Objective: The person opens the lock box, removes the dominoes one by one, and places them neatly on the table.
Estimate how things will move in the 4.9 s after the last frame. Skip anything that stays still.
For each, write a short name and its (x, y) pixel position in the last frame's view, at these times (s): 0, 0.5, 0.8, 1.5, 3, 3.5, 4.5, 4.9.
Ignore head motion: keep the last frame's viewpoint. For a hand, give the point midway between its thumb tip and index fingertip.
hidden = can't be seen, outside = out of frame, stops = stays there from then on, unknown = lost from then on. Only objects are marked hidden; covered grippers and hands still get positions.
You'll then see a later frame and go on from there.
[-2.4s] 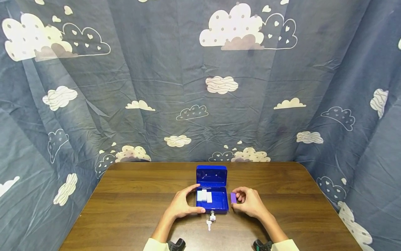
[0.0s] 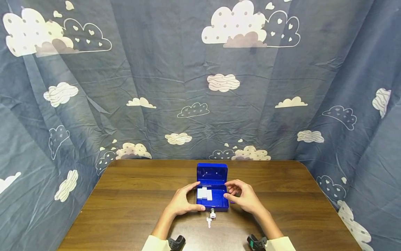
right hand: (230, 189) (225, 188) (222, 189) (217, 190) (214, 196) stops

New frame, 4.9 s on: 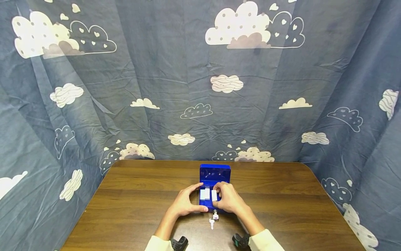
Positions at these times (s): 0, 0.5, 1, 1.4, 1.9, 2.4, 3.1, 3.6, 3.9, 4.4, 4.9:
white domino: (214, 196) (218, 193) (222, 191) (225, 190) (230, 191) (234, 191) (239, 195) (241, 196) stops
right hand: (220, 196) (223, 194) (226, 192) (229, 191) (234, 191) (238, 192) (244, 195) (245, 196) stops

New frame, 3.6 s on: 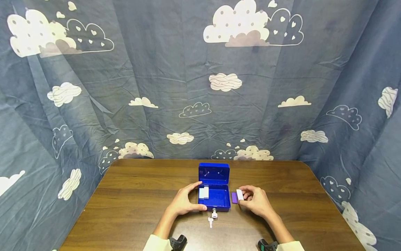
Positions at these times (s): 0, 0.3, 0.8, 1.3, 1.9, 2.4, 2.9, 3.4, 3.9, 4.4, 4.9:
right hand: (244, 195) (245, 195) (245, 197) (246, 197) (246, 197) (246, 197) (246, 191) (238, 187) (229, 184) (222, 185) (216, 187)

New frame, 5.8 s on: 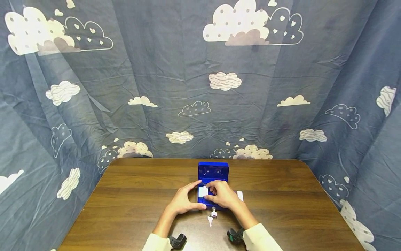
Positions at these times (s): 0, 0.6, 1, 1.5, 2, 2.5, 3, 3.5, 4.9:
white domino: (206, 191) (206, 192) (206, 193) (206, 193) (206, 193) (208, 191) (212, 190) (216, 189) (238, 188)
right hand: (211, 191) (212, 193) (212, 193) (212, 195) (213, 194) (215, 192) (217, 191) (222, 190) (244, 188)

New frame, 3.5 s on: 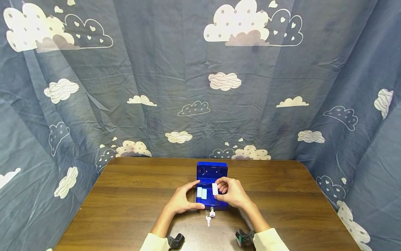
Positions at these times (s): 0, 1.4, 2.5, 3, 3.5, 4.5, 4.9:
white domino: (215, 189) (237, 188) (245, 194) stops
right hand: (221, 190) (243, 189) (250, 195) (250, 197) (251, 198) (251, 194) (249, 188)

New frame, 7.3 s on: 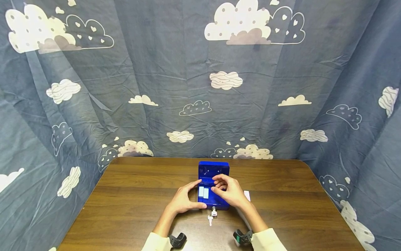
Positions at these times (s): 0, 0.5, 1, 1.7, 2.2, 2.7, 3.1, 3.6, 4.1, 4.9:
right hand: (217, 183) (213, 185) (212, 187) (212, 189) (211, 192) (211, 192) (211, 194) (212, 194) (213, 193) (218, 190)

